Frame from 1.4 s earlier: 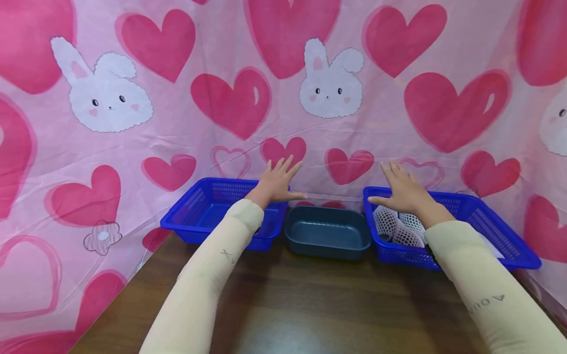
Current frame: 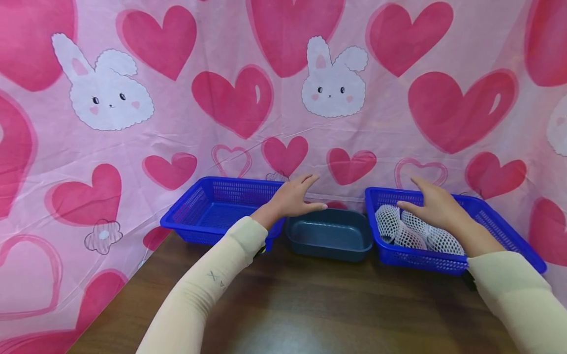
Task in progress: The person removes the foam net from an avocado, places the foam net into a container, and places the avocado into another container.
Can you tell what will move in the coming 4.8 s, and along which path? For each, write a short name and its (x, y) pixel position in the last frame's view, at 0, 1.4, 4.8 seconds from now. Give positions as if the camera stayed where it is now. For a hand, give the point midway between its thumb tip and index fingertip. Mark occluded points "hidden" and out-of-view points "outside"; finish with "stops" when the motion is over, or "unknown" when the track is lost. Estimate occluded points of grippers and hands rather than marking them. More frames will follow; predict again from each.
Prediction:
left hand: (323, 192) (368, 226) (381, 235)
right hand: (406, 189) (420, 225) (414, 240)

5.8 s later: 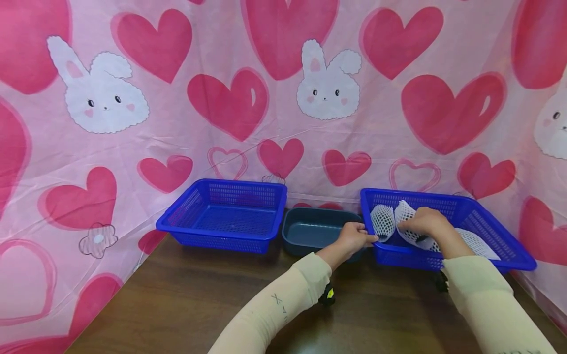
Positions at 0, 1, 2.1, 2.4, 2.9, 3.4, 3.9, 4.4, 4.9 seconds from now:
dark green avocado: hidden (401, 210) (380, 219) (373, 224) (362, 237) (353, 250) (344, 262) (334, 271) (327, 277)
white foam net sleeve: hidden (397, 206) (375, 217) (368, 222) (357, 234) (347, 247) (339, 259) (329, 270) (323, 276)
left hand: (377, 236) (364, 233) (341, 242) (333, 245) (318, 252) (310, 259) (304, 263) (301, 266) (298, 271)

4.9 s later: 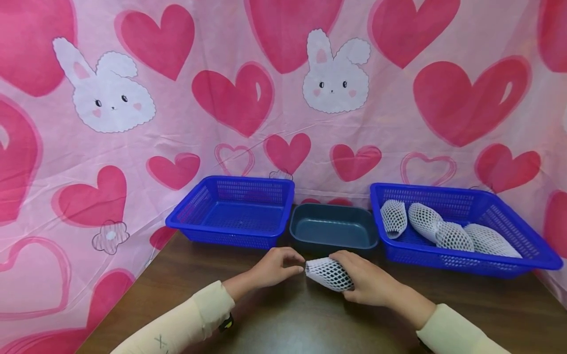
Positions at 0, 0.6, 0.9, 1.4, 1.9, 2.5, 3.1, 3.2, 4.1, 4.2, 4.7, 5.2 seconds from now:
left hand: (305, 269) (303, 277) (304, 277) (307, 274) (310, 276) (313, 277) stops

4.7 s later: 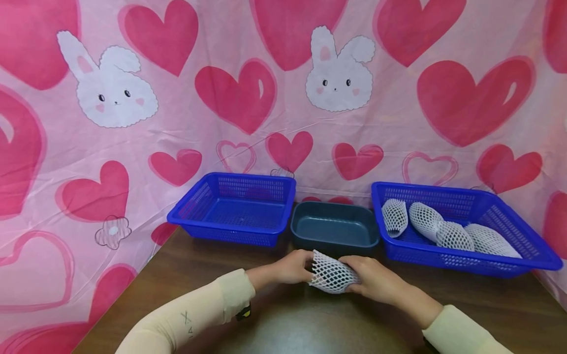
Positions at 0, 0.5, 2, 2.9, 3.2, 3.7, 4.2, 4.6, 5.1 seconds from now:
dark green avocado: (330, 273) (328, 272) (325, 273) (322, 270) (316, 268) (310, 263) (304, 259) (301, 259) (298, 260)
white foam net sleeve: (334, 273) (335, 273) (333, 274) (335, 272) (338, 271) (344, 271) (350, 264) (351, 259) (346, 243)
left hand: (316, 278) (318, 276) (317, 278) (317, 271) (315, 270) (308, 264) (302, 260) (299, 260) (296, 261)
right hand: (342, 279) (344, 276) (345, 283) (350, 281) (354, 281) (360, 278) (367, 273) (368, 269) (361, 256)

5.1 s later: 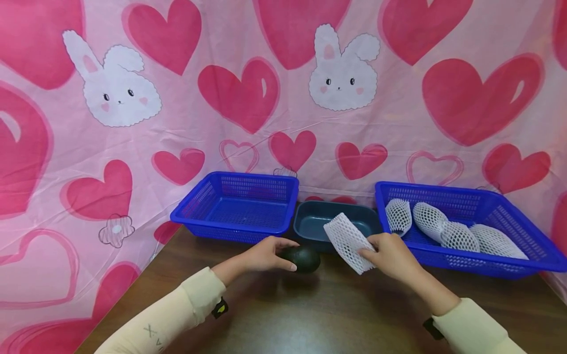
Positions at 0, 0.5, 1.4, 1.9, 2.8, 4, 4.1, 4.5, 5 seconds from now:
white foam net sleeve: (349, 243) (340, 222) (326, 213) (317, 218) (313, 220) stops
right hand: (364, 256) (349, 234) (330, 224) (323, 230) stops

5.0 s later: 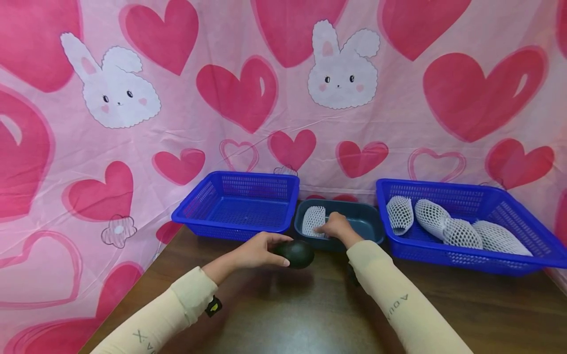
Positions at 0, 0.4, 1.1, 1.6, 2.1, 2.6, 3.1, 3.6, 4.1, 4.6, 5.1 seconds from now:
dark green avocado: (295, 254) (293, 250) (276, 216) (252, 196) (232, 190) (221, 192) (216, 199) (213, 206) (211, 209) stops
left hand: (292, 255) (291, 250) (272, 217) (247, 197) (226, 190) (216, 192) (211, 200) (208, 210) (207, 213) stops
right hand: (321, 231) (324, 228) (313, 218) (296, 220) (287, 224) stops

